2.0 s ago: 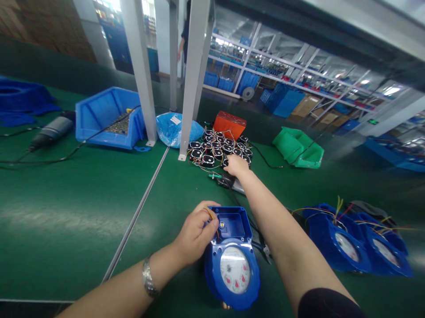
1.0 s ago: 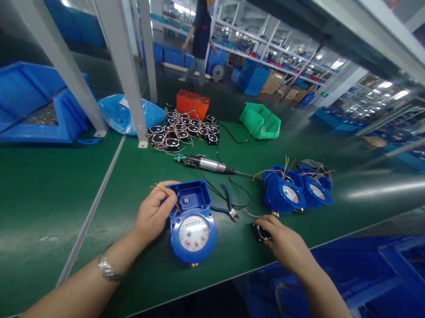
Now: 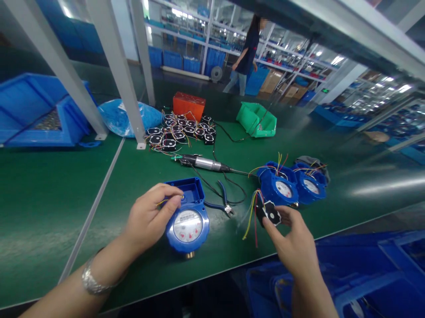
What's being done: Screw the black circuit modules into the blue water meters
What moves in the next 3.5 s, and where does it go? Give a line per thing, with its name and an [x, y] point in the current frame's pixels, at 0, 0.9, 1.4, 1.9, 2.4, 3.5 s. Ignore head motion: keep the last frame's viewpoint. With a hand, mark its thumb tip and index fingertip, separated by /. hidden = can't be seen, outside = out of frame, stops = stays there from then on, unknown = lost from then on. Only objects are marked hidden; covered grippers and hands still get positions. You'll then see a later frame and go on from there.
black circuit module with wires: [268, 214] [185, 187] [184, 189] [183, 192] [188, 194] [187, 194]
left hand: [178, 199]/[183, 198] [155, 198]/[153, 197] [159, 201]/[155, 198] [154, 194]/[159, 189] [180, 182]/[184, 175] [185, 191]/[190, 185]
right hand: [265, 218]/[272, 209] [191, 197]/[185, 183] [191, 197]/[182, 186] [194, 189]/[185, 185] unknown

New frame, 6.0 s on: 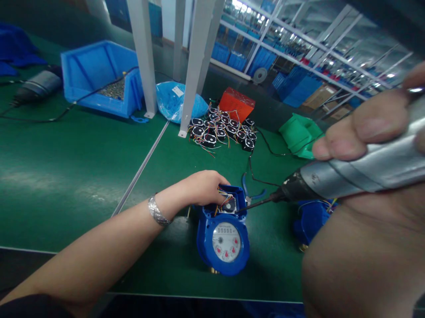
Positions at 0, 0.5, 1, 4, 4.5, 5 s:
silver and black electric screwdriver: hidden hidden [364, 139] hidden [340, 136] [330, 127]
left hand: [229, 203]/[229, 200] [228, 203]/[228, 200] [226, 203]/[229, 198] [224, 192]/[226, 194] [216, 196]/[220, 187] [213, 190]/[220, 186]

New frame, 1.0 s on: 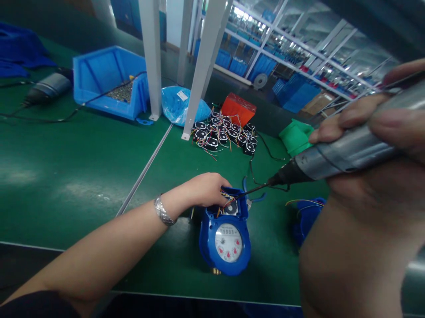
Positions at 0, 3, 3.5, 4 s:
silver and black electric screwdriver: [355, 148] [346, 159] [336, 146] [328, 136]
left hand: [228, 205]/[230, 200] [226, 194]/[228, 196] [218, 197]/[222, 189] [216, 192]/[222, 188]

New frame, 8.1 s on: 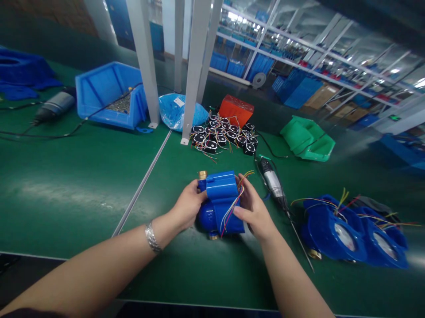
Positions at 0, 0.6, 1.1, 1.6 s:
left hand: [217, 190]/[213, 183] [219, 197]/[213, 185] [214, 204]/[211, 189] [216, 202]/[211, 191]
right hand: [232, 209]/[238, 176] [239, 216]/[226, 185] [245, 220]/[232, 179] [243, 228]/[227, 183]

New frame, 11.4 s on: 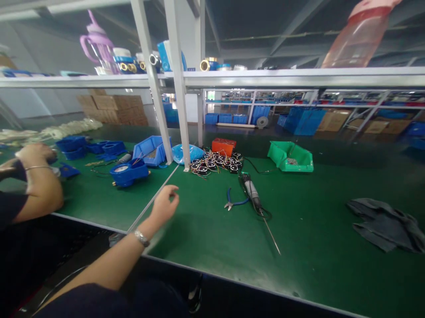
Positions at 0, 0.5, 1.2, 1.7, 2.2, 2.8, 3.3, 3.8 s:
blue-handled cutting pliers: [232, 201] [232, 201] [223, 213] [223, 206] [223, 200] [217, 187] [224, 205] [226, 199]
blue water meter: [129, 173] [128, 170] [152, 181] [190, 202] [189, 197] [189, 193] stops
left hand: [177, 195]/[178, 189] [125, 164]/[124, 165] [152, 181]/[152, 177] [188, 205]/[184, 192] [195, 185]/[195, 182] [190, 185]/[190, 190] stops

